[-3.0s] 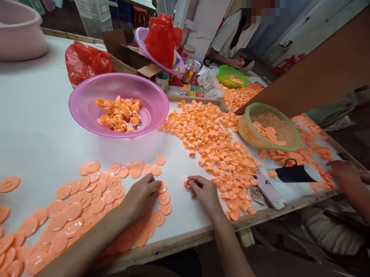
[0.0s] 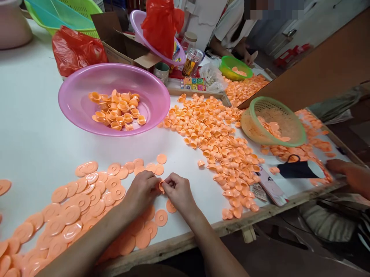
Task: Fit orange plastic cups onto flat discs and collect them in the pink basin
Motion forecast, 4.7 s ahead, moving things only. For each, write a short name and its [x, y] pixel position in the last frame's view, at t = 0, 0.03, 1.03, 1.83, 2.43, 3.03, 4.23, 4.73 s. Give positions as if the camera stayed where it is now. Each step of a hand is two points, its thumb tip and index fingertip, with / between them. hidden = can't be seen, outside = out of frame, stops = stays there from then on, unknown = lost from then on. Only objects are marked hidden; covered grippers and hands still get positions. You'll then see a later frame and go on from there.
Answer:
orange plastic cup: [201, 164] [201, 164] [201, 168] [173, 204] [146, 149] hidden hidden hidden
flat orange disc: hidden hidden hidden [172, 200] [146, 146] hidden hidden hidden
flat orange disc: hidden hidden hidden hidden hidden [163, 196] [162, 187] [163, 190]
left hand: [157, 186]/[160, 188] [157, 186]/[160, 189] [122, 115]/[121, 112] [168, 204]/[170, 207] [141, 151]/[142, 153] [158, 201]/[161, 205] [159, 190]/[160, 192] [156, 188]/[159, 192]
right hand: [165, 183]/[166, 188] [165, 183]/[166, 188] [203, 166]/[196, 163] [175, 201]/[176, 207] [176, 196]/[172, 195] [201, 162]/[202, 153] [168, 187]/[166, 193] [173, 183]/[169, 184]

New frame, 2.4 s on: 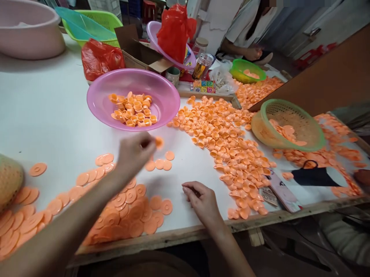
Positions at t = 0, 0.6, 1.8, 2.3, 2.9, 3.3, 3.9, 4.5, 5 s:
orange plastic cup: hidden hidden [179, 173] [180, 175] [173, 191] [177, 207] [172, 207] [142, 131] hidden
flat orange disc: hidden [170, 191] [170, 182] [171, 185] [170, 191] [174, 201] [172, 201] [139, 129] hidden
orange plastic cup: hidden hidden hidden hidden [193, 179] [193, 179] [193, 179] [193, 179] [193, 186]
left hand: [153, 146]/[154, 148] [166, 195]/[168, 198] [167, 185]/[168, 187] [164, 183]/[166, 187] [164, 192]/[169, 189] [169, 203]/[174, 198] [172, 210]/[177, 199] [144, 135]/[137, 128] [164, 203]/[171, 199]
right hand: [183, 190]/[179, 190] [207, 163]/[209, 154] [175, 183]/[173, 188] [180, 179]/[176, 179] [169, 199]/[171, 186] [179, 204]/[173, 192] [177, 205]/[174, 199] [197, 185]/[190, 176] [198, 185]/[192, 184]

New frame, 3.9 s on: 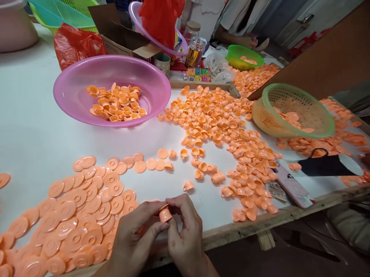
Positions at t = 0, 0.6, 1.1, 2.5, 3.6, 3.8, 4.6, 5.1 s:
orange plastic cup: [165, 215] [117, 123] hidden hidden hidden hidden hidden hidden
flat orange disc: [164, 208] [111, 119] hidden hidden hidden hidden hidden hidden
orange plastic cup: [188, 186] [188, 186] [190, 184] [157, 195] [152, 212] [124, 158] hidden hidden
flat orange disc: hidden hidden hidden [155, 192] [151, 206] [119, 156] hidden hidden
orange plastic cup: hidden hidden hidden hidden hidden hidden [183, 186] [164, 177]
left hand: [164, 219]/[170, 205] [116, 126]/[110, 118] [158, 208]/[165, 202] [153, 196]/[150, 206] [154, 218]/[157, 210] [128, 157]/[124, 149] [148, 180]/[154, 179] [158, 179]/[161, 183]
right hand: [172, 211]/[167, 205] [195, 185]/[186, 174] [196, 183]/[189, 182] [159, 196]/[159, 206] [160, 212]/[153, 205] [162, 185]/[156, 176] [187, 183]/[185, 185] [167, 174]/[169, 179]

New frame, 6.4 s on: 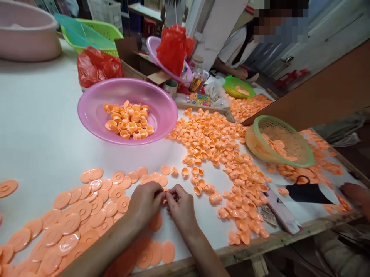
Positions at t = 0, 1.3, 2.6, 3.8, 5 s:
orange plastic cup: hidden hidden [172, 191] [155, 187] [175, 205]
flat orange disc: hidden hidden hidden [153, 185] [173, 204]
left hand: [161, 193]/[162, 194] [125, 186]/[125, 185] [132, 201]/[142, 195] [152, 189]/[150, 195] [169, 208]/[169, 211]
right hand: [168, 193]/[168, 198] [160, 218]/[158, 212] [174, 180]/[174, 180] [156, 189]/[157, 194] [176, 203]/[177, 210]

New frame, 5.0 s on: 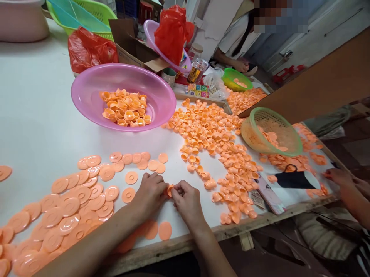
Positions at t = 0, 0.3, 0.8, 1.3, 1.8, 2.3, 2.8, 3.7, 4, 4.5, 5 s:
orange plastic cup: hidden hidden hidden [184, 181] [185, 185] [182, 187] [160, 186] [162, 169] hidden hidden hidden
flat orange disc: hidden hidden hidden hidden [160, 180] [160, 184] [157, 185] [160, 167] hidden hidden hidden
orange plastic cup: hidden hidden hidden hidden hidden hidden [192, 177] [190, 185] [189, 188] [170, 192] [161, 186]
left hand: [166, 193]/[166, 195] [167, 189]/[168, 193] [164, 179]/[164, 183] [144, 189]/[148, 191] [155, 182]/[156, 182] [156, 185]/[157, 185] [157, 185]/[157, 189] [156, 164]/[157, 166] [151, 156]/[153, 148] [160, 188]/[162, 186] [157, 186]/[159, 185]
right hand: [172, 188]/[173, 194] [173, 188]/[173, 194] [181, 178]/[180, 181] [184, 177]/[184, 176] [184, 176]/[181, 181] [183, 182]/[176, 181] [163, 181]/[164, 185] [189, 179]/[180, 173] [190, 184]/[186, 182] [171, 188]/[171, 190] [165, 182]/[166, 186]

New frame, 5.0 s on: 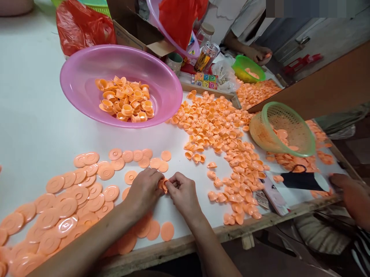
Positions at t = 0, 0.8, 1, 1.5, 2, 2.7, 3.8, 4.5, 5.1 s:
orange plastic cup: [165, 187] [166, 185] [162, 194] hidden hidden hidden hidden hidden hidden
orange plastic cup: hidden hidden hidden [212, 170] [169, 188] [163, 185] hidden hidden hidden
orange plastic cup: hidden hidden hidden hidden [198, 189] [198, 189] [182, 192] [166, 186] [164, 186]
flat orange disc: hidden hidden hidden hidden hidden hidden [155, 187] [162, 184] [163, 183]
left hand: [160, 186]/[162, 185] [161, 184]/[162, 187] [161, 186]/[162, 181] [123, 158]/[125, 160] [158, 188]/[160, 191] [161, 185]/[157, 192] [147, 186]/[148, 192] [162, 188]/[165, 187] [160, 186]/[160, 193]
right hand: [169, 183]/[170, 187] [165, 183]/[166, 190] [170, 186]/[166, 187] [215, 167]/[211, 165] [171, 186]/[170, 190] [166, 185]/[167, 192] [186, 188]/[180, 185] [169, 185]/[169, 191] [164, 183]/[167, 189]

